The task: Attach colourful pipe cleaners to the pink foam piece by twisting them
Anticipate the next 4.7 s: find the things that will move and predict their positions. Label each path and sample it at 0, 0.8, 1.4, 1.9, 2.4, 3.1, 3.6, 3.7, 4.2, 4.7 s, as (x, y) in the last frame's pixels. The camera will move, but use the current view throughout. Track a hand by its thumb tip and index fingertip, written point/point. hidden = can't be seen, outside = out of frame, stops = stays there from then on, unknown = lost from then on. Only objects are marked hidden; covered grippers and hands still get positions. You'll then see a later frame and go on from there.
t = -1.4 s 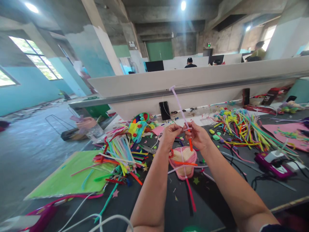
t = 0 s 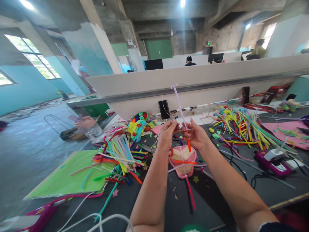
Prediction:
lilac and orange pipe cleaner stick: (183, 118) (184, 117) (184, 118) (185, 118) (175, 125) (176, 125) (177, 123) (178, 121) (182, 121) (181, 117)
left hand: (177, 122)/(178, 125) (175, 121)/(175, 123) (179, 123)/(179, 125) (180, 124)/(180, 127) (172, 120)/(175, 119) (177, 123)/(178, 123) (173, 121)/(174, 118) (170, 120)/(172, 118) (177, 125)/(176, 124) (177, 124)/(176, 126)
right hand: (191, 120)/(185, 124) (192, 120)/(185, 123) (191, 120)/(184, 123) (191, 121)/(185, 124) (184, 126)/(177, 130) (184, 126)/(177, 131) (186, 124)/(177, 128) (187, 123)/(178, 126) (188, 122)/(180, 124) (183, 129)/(183, 125)

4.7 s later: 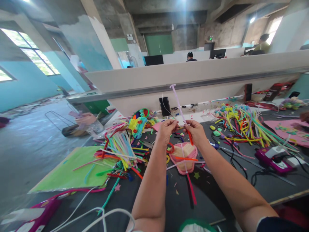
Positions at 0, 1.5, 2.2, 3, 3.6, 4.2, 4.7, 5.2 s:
lilac and orange pipe cleaner stick: (182, 114) (187, 113) (186, 114) (184, 113) (184, 117) (187, 113) (183, 114) (174, 118)
left hand: (178, 121)/(178, 123) (187, 123)/(186, 127) (186, 123)/(186, 127) (181, 120)/(181, 120) (180, 120)/(180, 120) (172, 117)/(178, 117) (178, 118)/(180, 117) (182, 121)/(181, 121)
right hand: (184, 125)/(185, 122) (191, 121)/(192, 123) (191, 123)/(191, 125) (188, 124)/(189, 122) (186, 126)/(188, 121) (188, 124)/(195, 115) (185, 126)/(190, 118) (182, 130)/(183, 120)

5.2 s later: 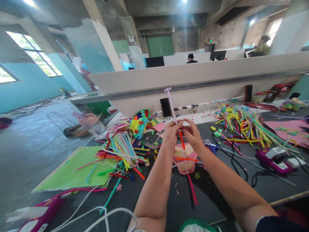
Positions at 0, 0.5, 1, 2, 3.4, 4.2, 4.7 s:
lilac and orange pipe cleaner stick: (175, 119) (183, 123) (185, 124) (175, 121) (185, 117) (207, 134) (205, 136)
left hand: (183, 122)/(182, 121) (193, 125)/(191, 125) (194, 127)/(192, 128) (183, 122)/(182, 122) (167, 115)/(170, 113) (177, 146)/(177, 143) (172, 152)/(175, 149)
right hand: (183, 130)/(184, 120) (196, 119)/(194, 118) (196, 121)/(196, 120) (187, 124)/(186, 123) (183, 127)/(185, 128) (205, 144)/(208, 145) (204, 144)/(206, 146)

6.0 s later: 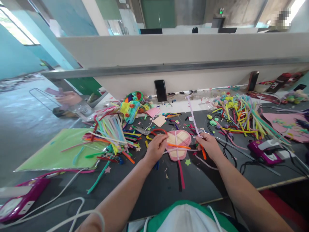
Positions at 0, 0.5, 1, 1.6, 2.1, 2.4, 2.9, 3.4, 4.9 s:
lilac and orange pipe cleaner stick: (196, 127) (193, 130) (185, 134) (194, 160) (197, 165) (198, 166) (199, 167) (199, 167) (192, 164)
left hand: (165, 141)/(169, 137) (169, 104)/(172, 96) (172, 106)/(174, 102) (182, 125)/(185, 123) (185, 130)/(190, 127) (183, 130)/(190, 128) (185, 130)/(191, 129) (184, 132)/(191, 130) (193, 137)/(194, 136)
right hand: (196, 137)/(198, 140) (194, 140)/(194, 141) (188, 146)/(187, 147) (200, 135)/(193, 135) (200, 135)/(195, 138) (199, 136)/(195, 139) (200, 135)/(195, 139) (199, 136)/(195, 139) (209, 129)/(205, 128)

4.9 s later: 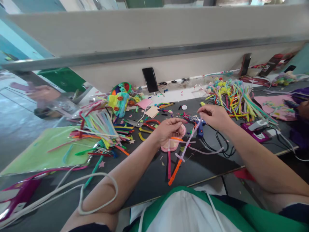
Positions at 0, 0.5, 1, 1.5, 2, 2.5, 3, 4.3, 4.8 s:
lilac and orange pipe cleaner stick: (185, 150) (183, 155) (179, 158) (177, 159) (176, 159) (188, 141) (156, 116) (169, 114) (173, 114)
left hand: (184, 123)/(186, 122) (186, 128)/(185, 131) (183, 129)/(182, 135) (181, 130)/(181, 134) (182, 130)/(180, 135) (190, 142)/(193, 138) (165, 121)/(165, 117) (155, 117)/(156, 114) (129, 107)/(131, 104)
right hand: (201, 114)/(197, 114) (200, 122)/(195, 120) (198, 126)/(192, 125) (195, 127)/(190, 127) (195, 128)/(190, 126) (196, 101)/(192, 102) (183, 104)/(177, 100) (172, 121)/(173, 110) (176, 123)/(175, 111)

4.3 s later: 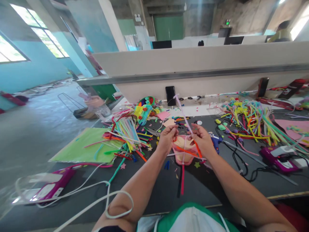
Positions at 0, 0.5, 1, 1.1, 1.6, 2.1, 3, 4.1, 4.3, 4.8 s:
lilac and orange pipe cleaner stick: (189, 127) (192, 128) (190, 130) (190, 130) (190, 130) (188, 130) (188, 135) (191, 131) (192, 129) (183, 129)
left hand: (176, 128)/(177, 126) (158, 118)/(158, 116) (167, 112)/(168, 107) (168, 113)/(168, 109) (167, 115)/(167, 115) (166, 115)/(166, 114) (168, 112)/(178, 108) (169, 106)/(168, 100) (189, 127)/(190, 124) (187, 130)/(187, 132)
right hand: (192, 134)/(192, 124) (195, 136)/(193, 125) (192, 134)/(189, 130) (192, 134)/(189, 130) (193, 134)/(190, 130) (192, 134)/(189, 131) (193, 133)/(189, 127) (197, 130)/(193, 124) (197, 130)/(195, 123) (199, 128)/(195, 126)

